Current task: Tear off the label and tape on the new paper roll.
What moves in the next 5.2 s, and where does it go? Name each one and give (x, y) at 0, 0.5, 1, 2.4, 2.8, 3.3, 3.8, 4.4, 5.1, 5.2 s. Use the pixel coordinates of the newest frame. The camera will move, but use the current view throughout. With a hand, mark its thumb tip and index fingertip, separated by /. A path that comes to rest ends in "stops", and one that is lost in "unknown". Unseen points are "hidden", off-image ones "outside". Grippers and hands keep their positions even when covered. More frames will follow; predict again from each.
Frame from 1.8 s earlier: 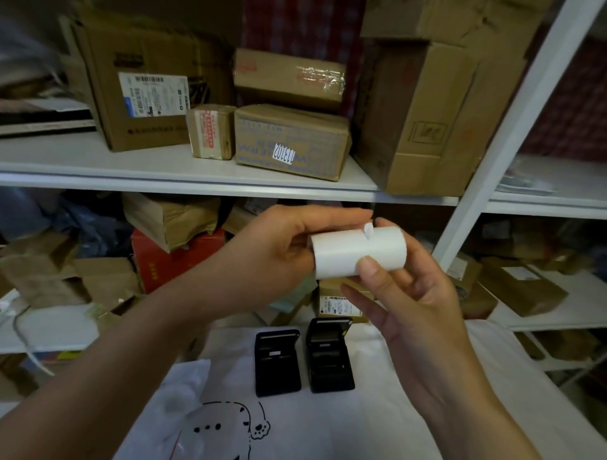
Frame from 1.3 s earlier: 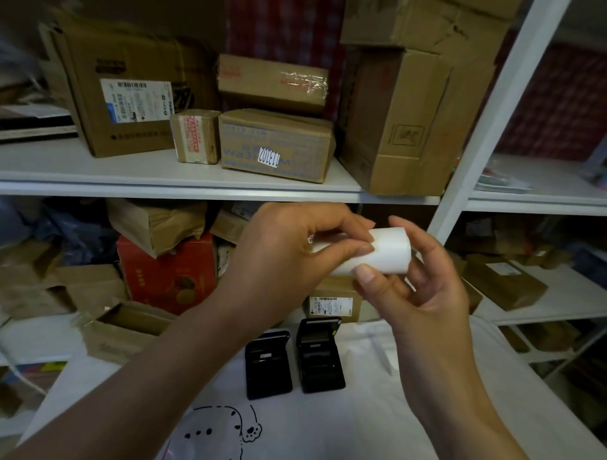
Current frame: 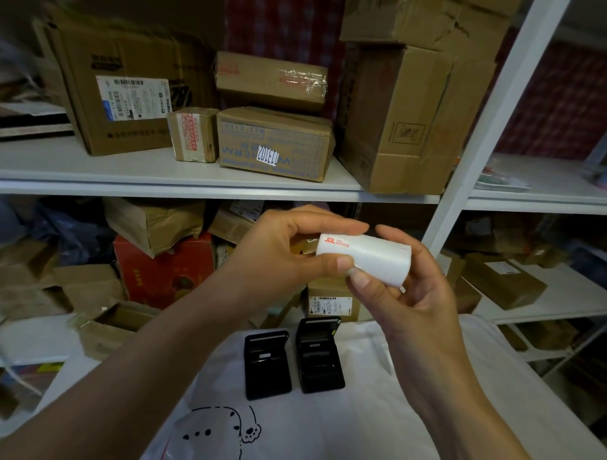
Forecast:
white paper roll: (365, 258) (385, 240) (374, 257) (349, 267) (348, 265) (348, 267) (357, 270) (353, 273) (348, 273) (347, 271)
left hand: (352, 262)/(369, 224) (355, 246)/(358, 238) (353, 256)/(352, 242) (351, 289)/(357, 243) (347, 285)/(359, 240) (349, 287)/(355, 242) (360, 280)/(364, 239) (354, 247)/(368, 228) (360, 236)/(370, 234) (360, 233)/(368, 227)
right hand: (353, 274)/(376, 225) (362, 267)/(396, 220) (351, 283)/(384, 243) (359, 270)/(365, 249) (361, 255)/(362, 253) (368, 257)/(364, 253) (390, 262)/(388, 258) (368, 252)/(368, 246) (360, 269)/(375, 241) (356, 267)/(376, 228)

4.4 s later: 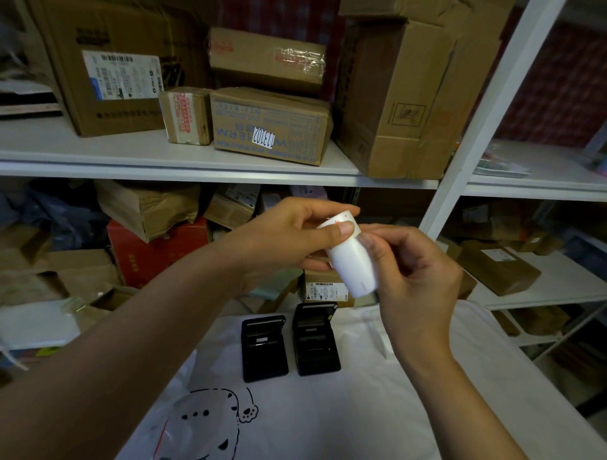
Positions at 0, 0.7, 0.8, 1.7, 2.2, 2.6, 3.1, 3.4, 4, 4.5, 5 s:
white paper roll: (349, 254) (345, 254) (344, 253) (348, 262) (338, 256) (343, 268) (334, 261) (332, 260) (328, 255) (330, 251) (337, 239)
small white label and tape strip: hidden (365, 242) (357, 244) (352, 255) (338, 249) (346, 257) (358, 257) (358, 259) (364, 242) (386, 254) (370, 246)
left hand: (351, 228)/(365, 209) (358, 217)/(367, 215) (357, 214)/(365, 209) (358, 226)/(363, 230) (353, 222)/(354, 232) (358, 228)/(351, 247) (347, 222)/(349, 231) (344, 222)/(345, 232) (339, 216)/(339, 228) (334, 215)/(335, 221) (344, 225)/(350, 203)
right hand: (365, 233)/(365, 227) (357, 249)/(373, 221) (353, 248)/(374, 208) (370, 255)/(376, 249) (344, 254)/(345, 236) (359, 258)/(360, 253) (342, 261)/(352, 218) (345, 261)/(343, 249) (347, 259)/(352, 235) (379, 250)/(375, 245) (354, 248)/(360, 235)

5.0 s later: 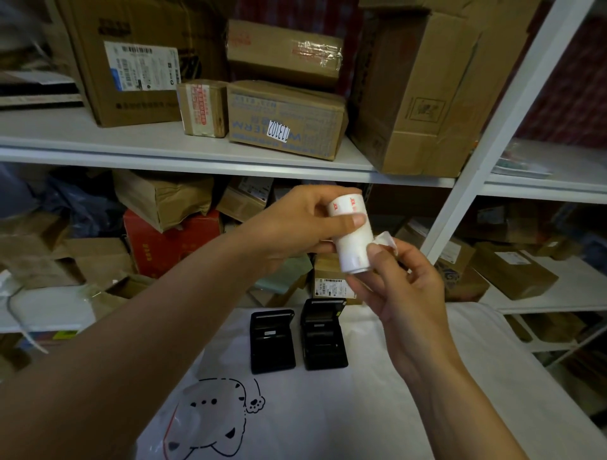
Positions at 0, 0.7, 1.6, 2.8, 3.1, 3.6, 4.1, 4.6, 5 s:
white paper roll: (352, 233) (363, 229) (344, 227) (347, 222) (346, 223) (345, 216) (355, 213) (347, 210) (350, 209)
small white label and tape strip: (385, 241) (395, 239) (401, 250) (380, 247) (384, 258) (378, 248) (380, 236) stops
left hand: (359, 219)/(366, 197) (358, 236)/(375, 186) (344, 220)/(354, 200) (333, 211)/(351, 188) (338, 213)/(366, 189) (352, 231)/(359, 198) (342, 240)/(366, 197) (338, 231)/(360, 197) (349, 222)/(368, 184)
right hand: (369, 243)/(375, 230) (379, 240)/(392, 225) (385, 227)/(376, 245) (363, 236)/(348, 246) (366, 244)/(357, 226) (356, 242)/(347, 245) (360, 227)/(360, 223) (359, 224)/(350, 223) (361, 223)/(354, 220)

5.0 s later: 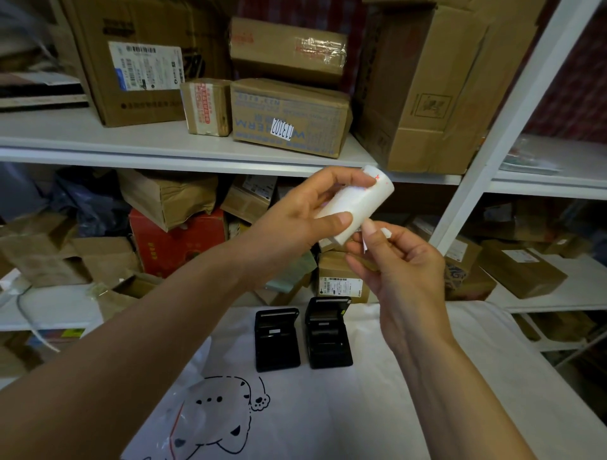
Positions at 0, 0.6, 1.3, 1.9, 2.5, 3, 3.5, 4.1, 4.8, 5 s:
white paper roll: (355, 207) (355, 207) (364, 202) (375, 209) (379, 228) (382, 222) (384, 231) (385, 243) (376, 245) (376, 244)
small white label and tape strip: (382, 234) (386, 235) (393, 226) (389, 230) (380, 251) (383, 249) (393, 241) (381, 250) (372, 249) (373, 248)
left hand: (353, 220)/(373, 182) (344, 218)/(357, 180) (356, 222)/(366, 174) (371, 243)/(373, 197) (364, 210)/(365, 212) (374, 216)/(377, 205) (375, 272)/(378, 204) (357, 240)/(353, 236) (330, 239)/(334, 233) (340, 234)/(336, 237)
right hand: (366, 221)/(359, 218) (367, 221)/(354, 223) (378, 215)/(379, 210) (396, 213)/(381, 205) (384, 233)/(382, 205) (391, 228)/(392, 194) (403, 224)/(378, 213) (394, 232)/(389, 220) (379, 231)/(381, 223) (380, 230)/(383, 222)

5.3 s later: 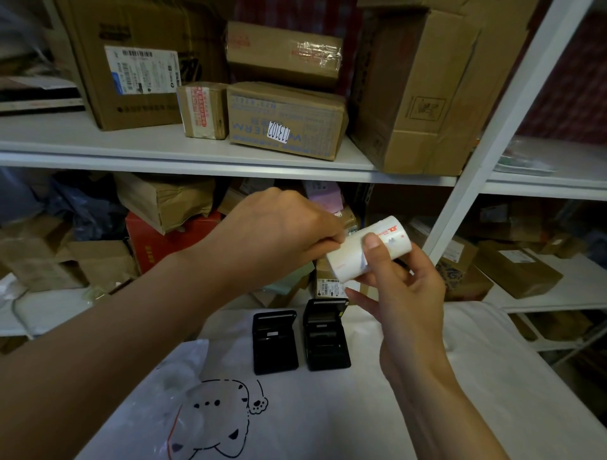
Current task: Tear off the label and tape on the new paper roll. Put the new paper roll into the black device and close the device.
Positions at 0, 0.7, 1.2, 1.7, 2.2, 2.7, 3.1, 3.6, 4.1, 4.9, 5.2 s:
white paper roll: (369, 248) (379, 241) (369, 249) (368, 248) (375, 242) (349, 256) (319, 311) (285, 346) (247, 392) (239, 392) (236, 393)
small white label and tape strip: (364, 256) (379, 251) (366, 262) (360, 264) (365, 256) (352, 267) (341, 306) (332, 339) (310, 353) (279, 371) (280, 365)
left hand: (344, 243)/(339, 242) (342, 236)/(342, 234) (351, 240)/(359, 238) (343, 245)/(352, 236) (351, 229)/(359, 226) (324, 234)/(331, 230) (307, 295)/(300, 301) (286, 336)/(284, 341) (249, 378)/(239, 390) (263, 362)/(266, 348) (282, 362)/(289, 350)
right hand: (371, 236)/(381, 225) (383, 236)/(390, 216) (370, 244)/(385, 219) (363, 244)/(391, 213) (372, 238)/(398, 214) (355, 249)/(356, 237) (330, 302)/(328, 298) (322, 339)/(321, 339) (282, 385)/(285, 388) (269, 374)/(270, 375) (275, 361)/(270, 360)

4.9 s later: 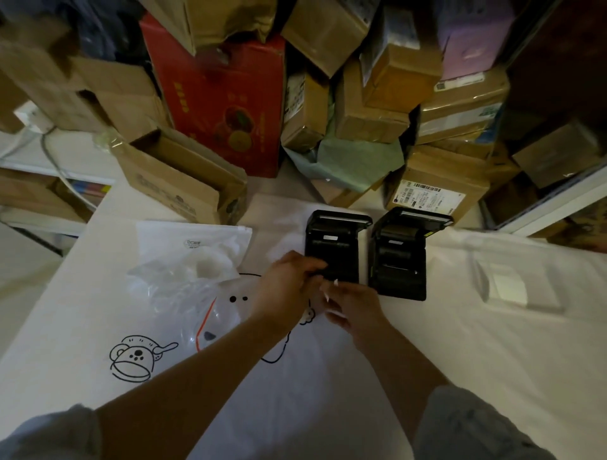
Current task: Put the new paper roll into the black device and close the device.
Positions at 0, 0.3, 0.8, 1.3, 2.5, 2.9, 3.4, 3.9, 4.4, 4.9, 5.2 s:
white paper roll: (283, 295) (279, 295) (279, 295) (279, 295) (279, 295) (279, 295) (281, 301) (310, 269) (327, 265) (337, 265) (335, 259)
small white label and tape strip: (333, 284) (339, 280) (390, 270) (491, 262) (519, 264) stops
left hand: (320, 274)/(325, 257) (346, 281)/(357, 268) (396, 262)/(406, 258) (501, 260)/(509, 259) (518, 272)/(523, 268) (419, 258)/(419, 265) (282, 275)/(282, 259) (315, 240)/(298, 225) (329, 258)/(325, 255) (329, 248)/(340, 246) (320, 244)/(316, 252)
right hand: (323, 286)/(323, 288) (337, 278)/(329, 274) (396, 266)/(382, 256) (503, 265)/(493, 264) (536, 276)/(533, 270) (427, 274)/(418, 282) (273, 305)/(289, 296) (314, 271)/(312, 267) (330, 263)/(335, 258) (348, 245)/(347, 248) (349, 249)/(346, 246)

